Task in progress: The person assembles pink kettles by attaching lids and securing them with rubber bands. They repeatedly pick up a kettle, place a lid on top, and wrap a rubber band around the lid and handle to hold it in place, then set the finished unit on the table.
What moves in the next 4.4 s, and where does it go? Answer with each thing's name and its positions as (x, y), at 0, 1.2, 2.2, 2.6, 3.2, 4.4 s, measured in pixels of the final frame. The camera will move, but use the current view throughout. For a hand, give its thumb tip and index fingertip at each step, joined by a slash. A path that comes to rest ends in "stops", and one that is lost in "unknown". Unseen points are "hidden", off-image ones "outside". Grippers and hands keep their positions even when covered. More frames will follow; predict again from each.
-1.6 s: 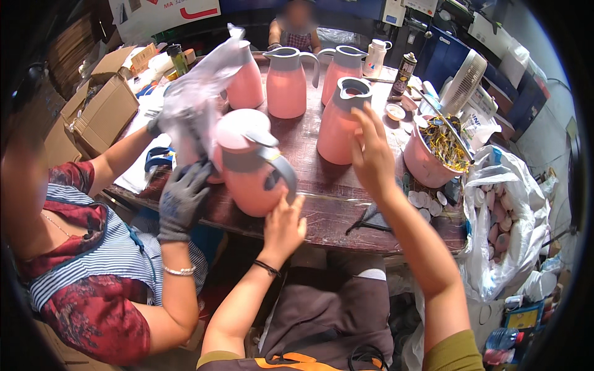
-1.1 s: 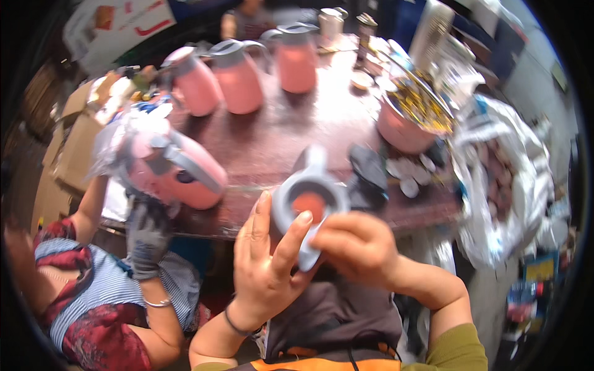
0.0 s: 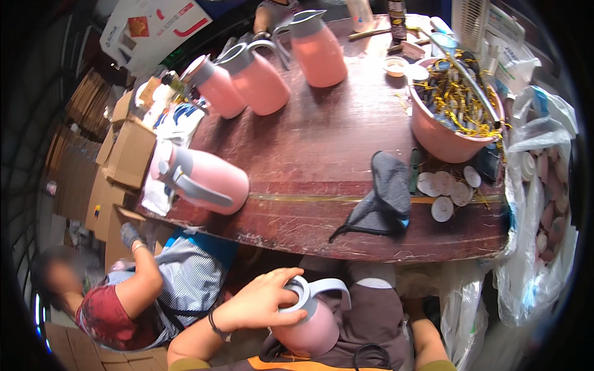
pink kettle with grey handle: (306, 320) (304, 319) (298, 326) (305, 321) (335, 313) (341, 346)
round grey kettle base: hidden (394, 293) (386, 307) (373, 320) (391, 327) hidden
left hand: (301, 316)/(291, 304) (243, 325)/(257, 294) (230, 328)/(244, 293) (240, 283)/(262, 273) (263, 298)/(266, 273) (311, 325)/(327, 312)
right hand: (399, 295)/(405, 285) (392, 328)/(384, 323) (400, 303)/(380, 297) (375, 344)/(372, 318) (382, 329)/(398, 308) (416, 324)/(429, 287)

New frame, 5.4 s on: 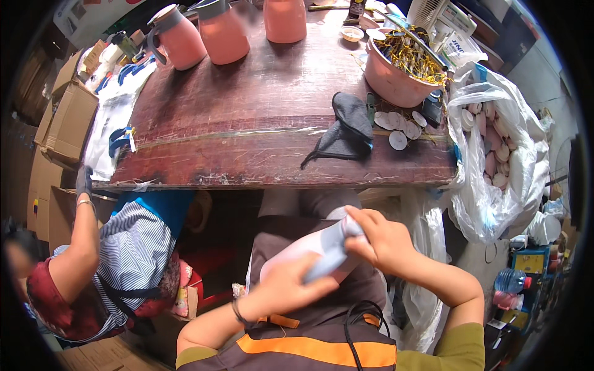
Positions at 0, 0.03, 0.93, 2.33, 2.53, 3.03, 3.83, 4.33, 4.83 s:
pink kettle with grey handle: (308, 260) (305, 264) (313, 261) (307, 248) (307, 247) (308, 251) (309, 252) (309, 237) (202, 129)
round pink kettle lid: (353, 229) (351, 227) (358, 244) (309, 189) (311, 189) (317, 192) (320, 190) (299, 186) (170, 90)
round tag with gold elastic band: (398, 140) (398, 140) (398, 140) (382, 174) (384, 188) (345, 235) (315, 235) (234, 215) (201, 127)
left hand: (331, 285)/(324, 267) (343, 296)/(336, 275) (317, 263)/(312, 249) (284, 232)/(297, 229) (288, 234)/(298, 226) (300, 243)/(300, 238) (311, 242)/(314, 219) (231, 217)/(227, 207) (269, 201)/(267, 180)
right hand: (349, 258)/(350, 218) (346, 245)/(354, 210) (356, 264)/(370, 219) (377, 199)/(382, 176) (380, 194)/(379, 185) (343, 238)/(337, 232) (326, 238)/(326, 222) (348, 278)/(329, 256) (233, 159)/(229, 147)

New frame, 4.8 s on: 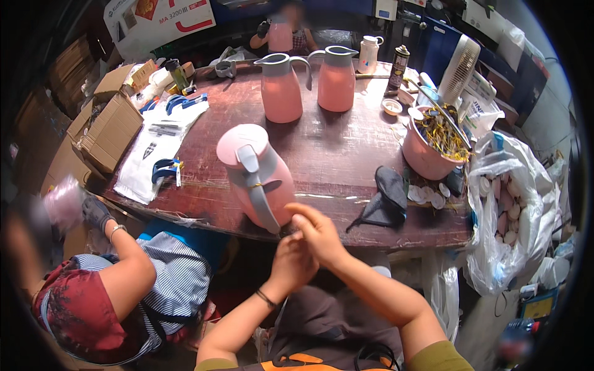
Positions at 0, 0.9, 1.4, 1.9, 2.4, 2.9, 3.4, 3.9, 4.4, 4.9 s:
pink kettle with grey handle: (260, 184) (186, 130) stops
pink kettle with grey handle: (281, 90) (281, 90) (271, 104) (370, 308) (323, 316) (325, 318) (323, 315) (323, 321) (320, 321) (322, 311)
round pink kettle lid: (242, 144) (167, 99) (167, 99) (167, 99) (167, 99) (167, 99) (167, 99) hidden hidden hidden
round tag with gold elastic band: (270, 186) (174, 122) (174, 122) (174, 122) (174, 122) (174, 122) (174, 122) hidden hidden hidden
left hand: (314, 257)/(315, 239) (275, 205)/(272, 199) (271, 206)/(269, 202) (313, 219)/(318, 211) (328, 277)/(320, 279) (348, 276)/(326, 278) (347, 274)/(325, 278) (345, 274)/(325, 279) (337, 277)/(319, 281) (314, 268)/(310, 270)
right hand: (295, 219)/(290, 208) (298, 92)/(305, 72) (271, 113)/(274, 106) (384, 263)/(383, 263) (400, 311)/(396, 316) (385, 320)/(383, 322) (374, 306)/(373, 309) (383, 319)/(384, 321) (375, 309)/(377, 310) (395, 322)/(397, 322)

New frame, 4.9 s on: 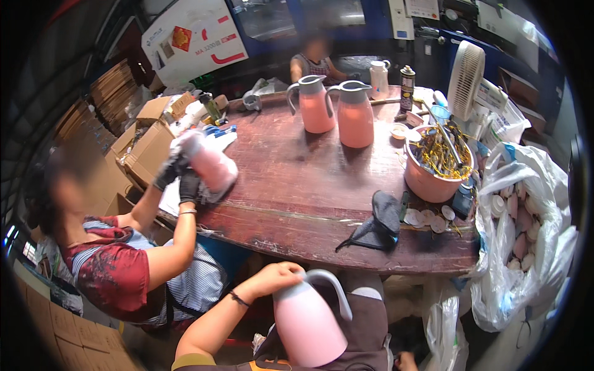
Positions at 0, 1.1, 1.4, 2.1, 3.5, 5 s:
pink kettle with grey handle: (307, 322) (334, 303) (332, 292) (335, 285) (332, 319) (310, 336)
round grey kettle base: hidden (377, 310) (389, 295) (389, 291) hidden hidden
round pink kettle lid: hidden hidden hidden hidden (367, 313) (348, 315)
left hand: (299, 278)/(299, 281) (277, 281)/(292, 282) (267, 289)/(279, 271) (283, 300)/(288, 279) (329, 326)/(329, 315) (313, 323)/(311, 315)
right hand: (401, 350)/(405, 350) (367, 349)/(377, 316) (397, 306)/(380, 297) (394, 302)/(391, 286) (368, 314)/(375, 288) (340, 325)/(344, 300)

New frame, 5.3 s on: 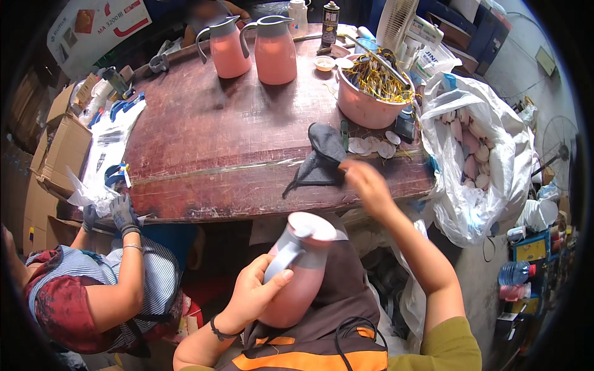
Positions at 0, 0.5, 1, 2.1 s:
round pink kettle lid: (311, 227) (284, 215) (283, 216) (295, 216)
round tag with gold elastic band: hidden hidden (355, 170) (319, 250)
left hand: (290, 275)/(288, 270) (286, 265)/(290, 258) (264, 248)/(285, 252) (277, 261)/(282, 256)
right hand: (349, 174)/(344, 167) (359, 151)/(362, 146) (369, 170)/(370, 162) (316, 261)/(313, 252)

